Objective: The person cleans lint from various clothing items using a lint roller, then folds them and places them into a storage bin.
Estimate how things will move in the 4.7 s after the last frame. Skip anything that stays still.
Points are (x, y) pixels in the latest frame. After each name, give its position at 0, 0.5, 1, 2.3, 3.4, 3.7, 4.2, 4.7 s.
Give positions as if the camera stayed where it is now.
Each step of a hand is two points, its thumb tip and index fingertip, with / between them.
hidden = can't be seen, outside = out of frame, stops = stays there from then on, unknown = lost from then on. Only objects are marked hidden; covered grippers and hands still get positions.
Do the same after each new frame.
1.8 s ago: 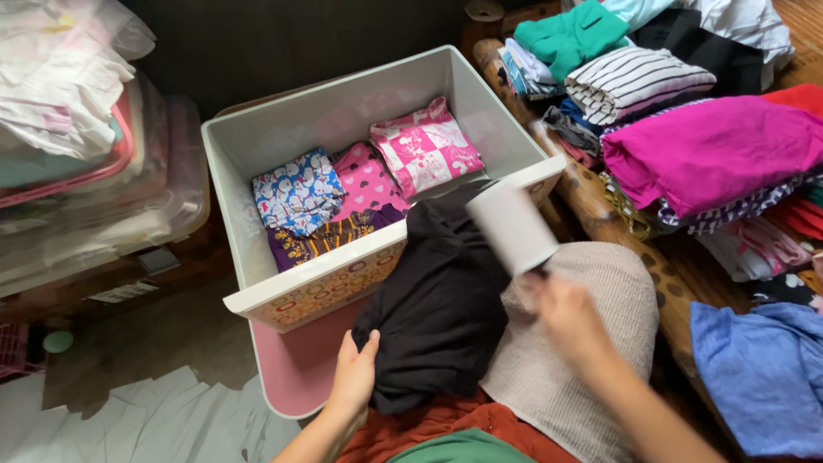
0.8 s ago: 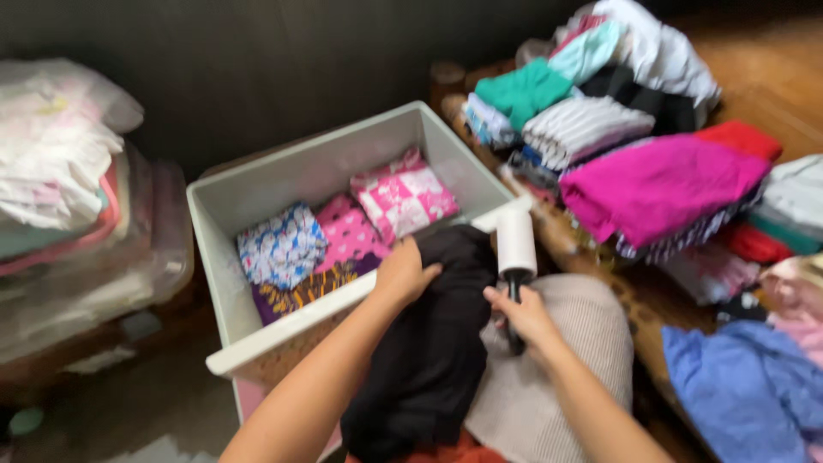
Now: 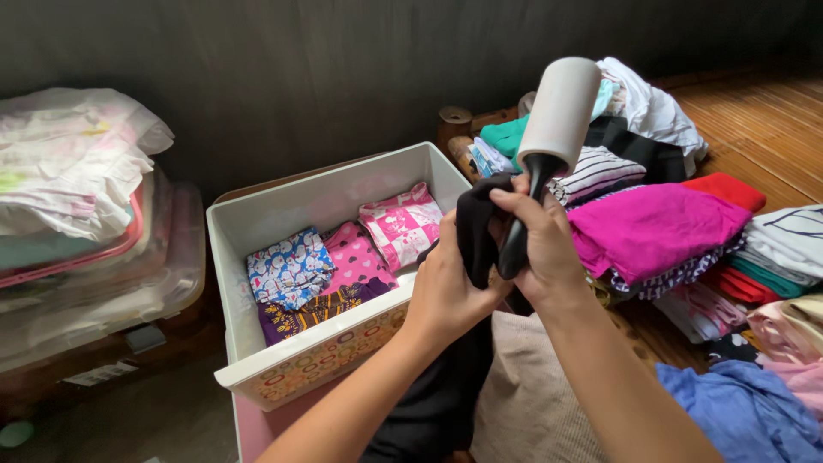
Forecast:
white lint roller with black handle: (548, 148) (745, 235) hidden (454, 321) (478, 285) (475, 338) (603, 308) (623, 355)
black garment: (460, 328) (558, 248) (506, 360) (452, 352) (447, 346) (458, 361) (475, 351) (469, 342)
left hand: (506, 274)/(466, 211) (356, 316)/(355, 279) (329, 272)/(333, 272) (311, 278)/(310, 272) (318, 289)/(315, 291) (325, 297)/(321, 293) (399, 300)/(408, 282) (489, 381)/(503, 359)
right hand: (501, 195)/(522, 191) (770, 161)/(777, 153) (729, 279)/(735, 284) (463, 355)/(482, 366) (483, 312)/(503, 327) (493, 366)/(510, 381) (600, 352)/(610, 378) (609, 409)/(616, 409)

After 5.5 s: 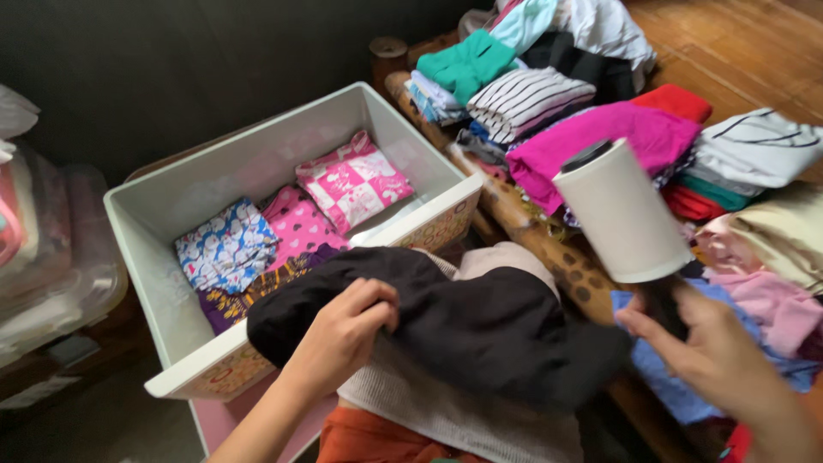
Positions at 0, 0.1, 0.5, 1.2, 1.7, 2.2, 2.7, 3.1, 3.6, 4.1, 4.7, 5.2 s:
white lint roller with black handle: (634, 234) (576, 257) (545, 296) (575, 303) (656, 291) (551, 319) (517, 339) (548, 314) (585, 320) (529, 352) (507, 284) (411, 271)
black garment: (437, 324) (432, 333) (418, 338) (420, 337) (414, 327) (412, 325) (404, 322) (403, 327) (400, 323) (385, 312) (363, 313) (348, 311)
left hand: (384, 324)/(389, 321) (381, 346)/(375, 344) (348, 355)/(349, 349) (382, 345)/(373, 342) (496, 288)/(489, 301) (418, 301)/(415, 312) (418, 308)/(414, 318) (408, 302)/(409, 316) (361, 282)/(374, 291) (312, 291)/(335, 298) (257, 291)/(272, 290) (402, 356)/(399, 347)
right hand: (626, 318)/(632, 313) (578, 332)/(591, 339) (561, 336)/(583, 346) (588, 341)/(601, 359) (660, 340)/(662, 378) (566, 364)/(586, 379) (543, 379)/(566, 385) (561, 373)/(582, 389) (598, 362)/(610, 380) (546, 401)/(566, 406) (525, 329)/(537, 347) (434, 301)/(455, 308)

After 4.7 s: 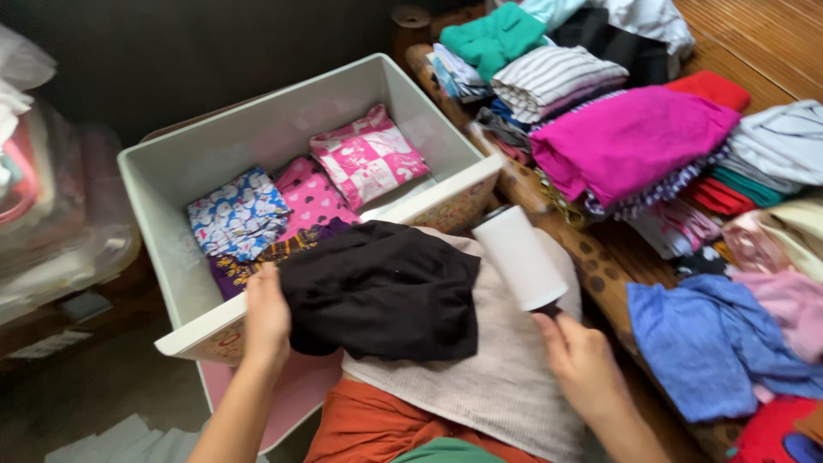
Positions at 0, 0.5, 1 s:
white lint roller with black handle: (526, 271) (427, 252) (412, 276)
left hand: (271, 262)/(286, 261) (414, 337)/(412, 327) (414, 340)/(414, 329)
right hand: (541, 318)/(552, 338) (449, 283)/(469, 292) (440, 304)/(461, 306)

